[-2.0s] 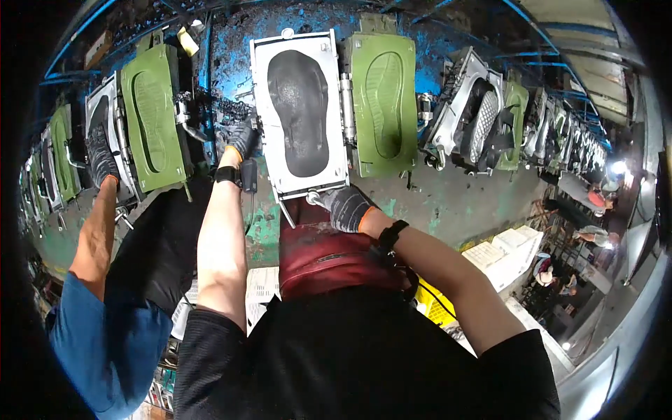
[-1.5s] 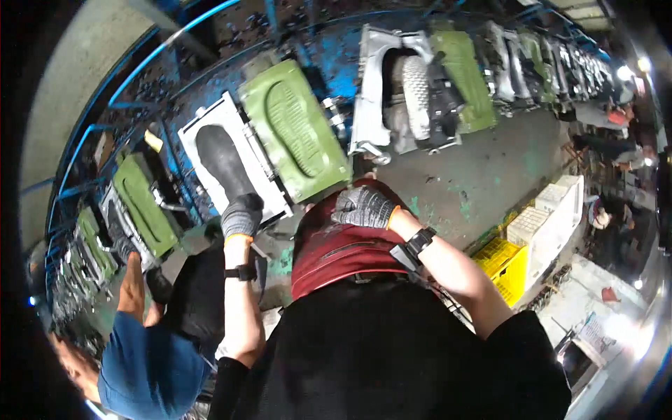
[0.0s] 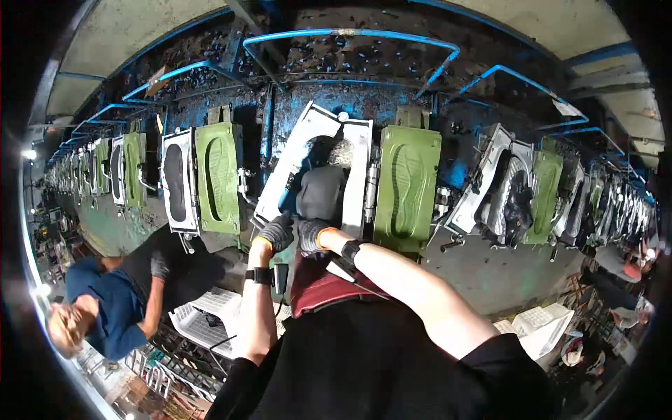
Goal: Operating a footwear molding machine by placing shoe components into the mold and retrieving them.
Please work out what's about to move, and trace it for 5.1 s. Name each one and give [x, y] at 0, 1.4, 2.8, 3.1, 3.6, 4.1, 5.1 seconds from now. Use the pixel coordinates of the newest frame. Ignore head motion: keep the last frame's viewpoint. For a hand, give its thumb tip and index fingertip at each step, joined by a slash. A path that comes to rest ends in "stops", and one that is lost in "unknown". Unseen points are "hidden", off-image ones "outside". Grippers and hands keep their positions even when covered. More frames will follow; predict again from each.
black shoe upper: [320, 196] [324, 186] [327, 173] [328, 182] [324, 193] stops
silver hinged mold frame: [315, 173] [311, 183] [325, 191] [326, 191] [324, 191] [331, 191] [348, 194]
black shoe upper: [519, 205] [519, 205] [519, 205] [519, 205] [519, 205] [519, 205] [530, 185]
left hand: [296, 230]/[298, 213] [286, 234]/[272, 200] [350, 189]/[339, 160] [350, 190]/[340, 159] [278, 157]/[295, 159] [288, 189]/[284, 180] [510, 179]/[499, 155]
right hand: [302, 243]/[306, 234] [305, 190]/[303, 186] [313, 271]/[328, 235] [320, 282]/[325, 271] [336, 276]/[328, 259] [354, 275]/[358, 266] [527, 202]/[528, 209]

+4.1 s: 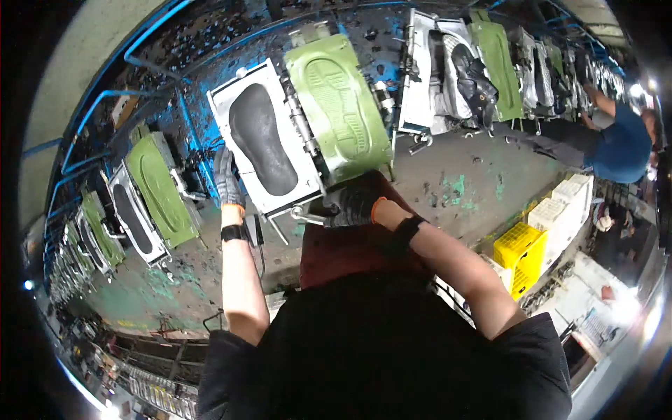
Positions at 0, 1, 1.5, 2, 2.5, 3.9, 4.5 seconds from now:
silver hinged mold frame: [265, 140] [275, 130] stops
black shoe upper: [475, 84] [477, 64] [424, 99] [435, 90] [429, 81] [434, 71] [438, 77]
silver hinged mold frame: [436, 76] [436, 76] [436, 76] [436, 76] [436, 76] [449, 79] [451, 89]
textured silver shoe last: [455, 79] [438, 74] [435, 138] hidden hidden hidden hidden
left hand: [225, 159]/[221, 153] [455, 62]/[433, 41] [434, 124]/[425, 109] [422, 81]/[406, 75] [435, 87]/[421, 82] [445, 101]/[445, 107] [470, 84]/[457, 64]
right hand: [326, 220]/[327, 209] [483, 79]/[488, 88] [444, 142]/[438, 140] [450, 82]/[452, 79] [456, 90]/[453, 91] [465, 96]/[459, 101] [459, 158]/[467, 120]

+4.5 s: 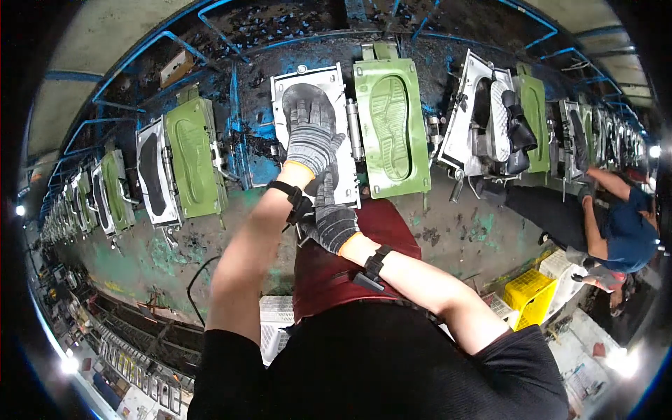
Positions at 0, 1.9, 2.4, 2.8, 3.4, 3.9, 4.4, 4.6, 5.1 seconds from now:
black shoe upper: hidden [319, 118] [328, 130] stops
silver hinged mold frame: hidden [319, 135] [330, 140] [342, 140] [344, 125] stops
black shoe upper: hidden [529, 137] [529, 137] [529, 137] [529, 137] [551, 116] [476, 117] [474, 135] [503, 114]
white shoe last: hidden [511, 127] [511, 127] [511, 127] [511, 127] [509, 123] [478, 187] hidden hidden
left hand: [345, 132]/[333, 107] [349, 129]/[327, 95] [282, 88]/[269, 86] [303, 155]/[300, 158] [503, 180]/[506, 171] [515, 119]/[502, 89] [470, 184]/[463, 167] [470, 148]/[461, 139] [485, 97]/[475, 97]
right hand: [311, 217]/[334, 176] [317, 240]/[328, 207] [349, 234]/[343, 219] [360, 229]/[350, 215] [522, 184]/[524, 183] [546, 129]/[545, 141] [478, 153]/[476, 152] [484, 183]/[480, 178] [507, 120]/[508, 121]

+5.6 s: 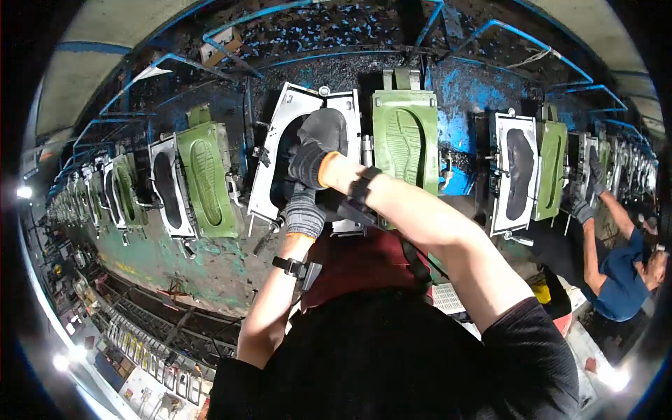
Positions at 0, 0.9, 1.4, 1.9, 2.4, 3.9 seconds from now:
black shoe upper: [323, 147] [323, 156] [315, 168] [325, 170] [324, 175] [345, 159]
silver hinged mold frame: [307, 157] [318, 172] [318, 172] [318, 172] [318, 172] [341, 169]
left hand: [318, 202]/[311, 178] [318, 194]/[320, 184] [309, 152]/[301, 144] [348, 153]/[333, 126] [344, 147]/[338, 128] [286, 140]/[302, 138]
right hand: [306, 174]/[302, 169] [331, 196]/[330, 186] [322, 245]/[322, 214] [331, 251]/[331, 218] [324, 256]/[330, 219] [356, 255]/[355, 241]

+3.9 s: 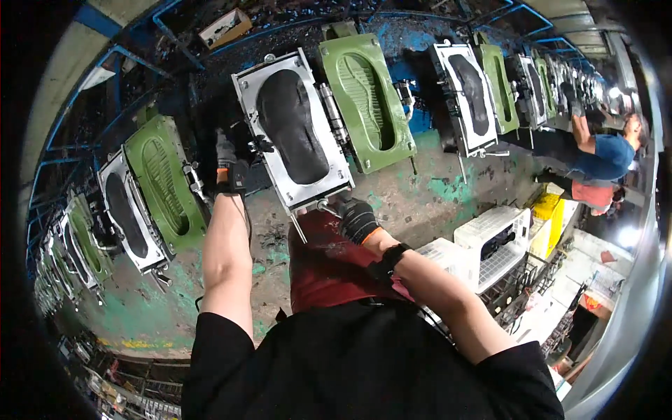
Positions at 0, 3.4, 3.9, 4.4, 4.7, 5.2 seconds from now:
textured silver shoe last: hidden [579, 83] [579, 99] hidden hidden hidden
left hand: [227, 123]/[243, 120] [578, 80]/[576, 78] [580, 99]/[578, 98] [575, 84]/[571, 83] [575, 77]/[572, 75] [579, 94]/[577, 89]
right hand: [338, 217]/[331, 203] [586, 88]/[584, 89] [582, 100]/[579, 99] [579, 87]/[577, 86] stops

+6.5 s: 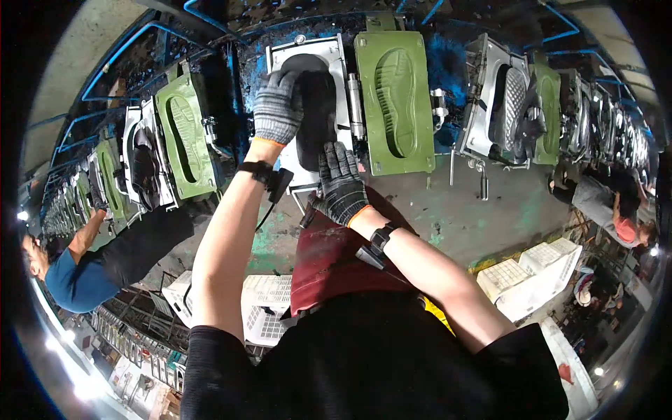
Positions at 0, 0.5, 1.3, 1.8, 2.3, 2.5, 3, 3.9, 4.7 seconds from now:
black shoe upper: [313, 112] [314, 100] [312, 97] [309, 92] [315, 100] stops
silver hinged mold frame: [313, 113] [313, 113] [313, 113] [317, 110] [323, 117] [325, 107] [325, 97] stops
black shoe upper: [531, 121] [531, 121] [531, 121] [531, 121] [531, 121] [531, 121] [531, 126] [490, 93] [513, 98]
textured silver shoe last: [512, 108] [512, 108] [512, 108] [512, 108] [512, 108] [512, 108] [512, 108] [504, 147] hidden
left hand: [299, 91]/[295, 74] [343, 85]/[321, 60] [346, 99]/[327, 69] [356, 100]/[330, 67] [283, 122]/[286, 124] [276, 130]/[269, 131] [526, 157]/[532, 151] [498, 117]/[488, 111] [501, 78]/[494, 77]
right hand: [313, 196]/[325, 150] [317, 209]/[326, 155] [319, 201]/[332, 158] [337, 210]/[328, 199] [345, 213]/[333, 194] [351, 214]/[347, 202] [522, 167]/[527, 162] [482, 132]/[481, 131] [516, 109]/[519, 110]

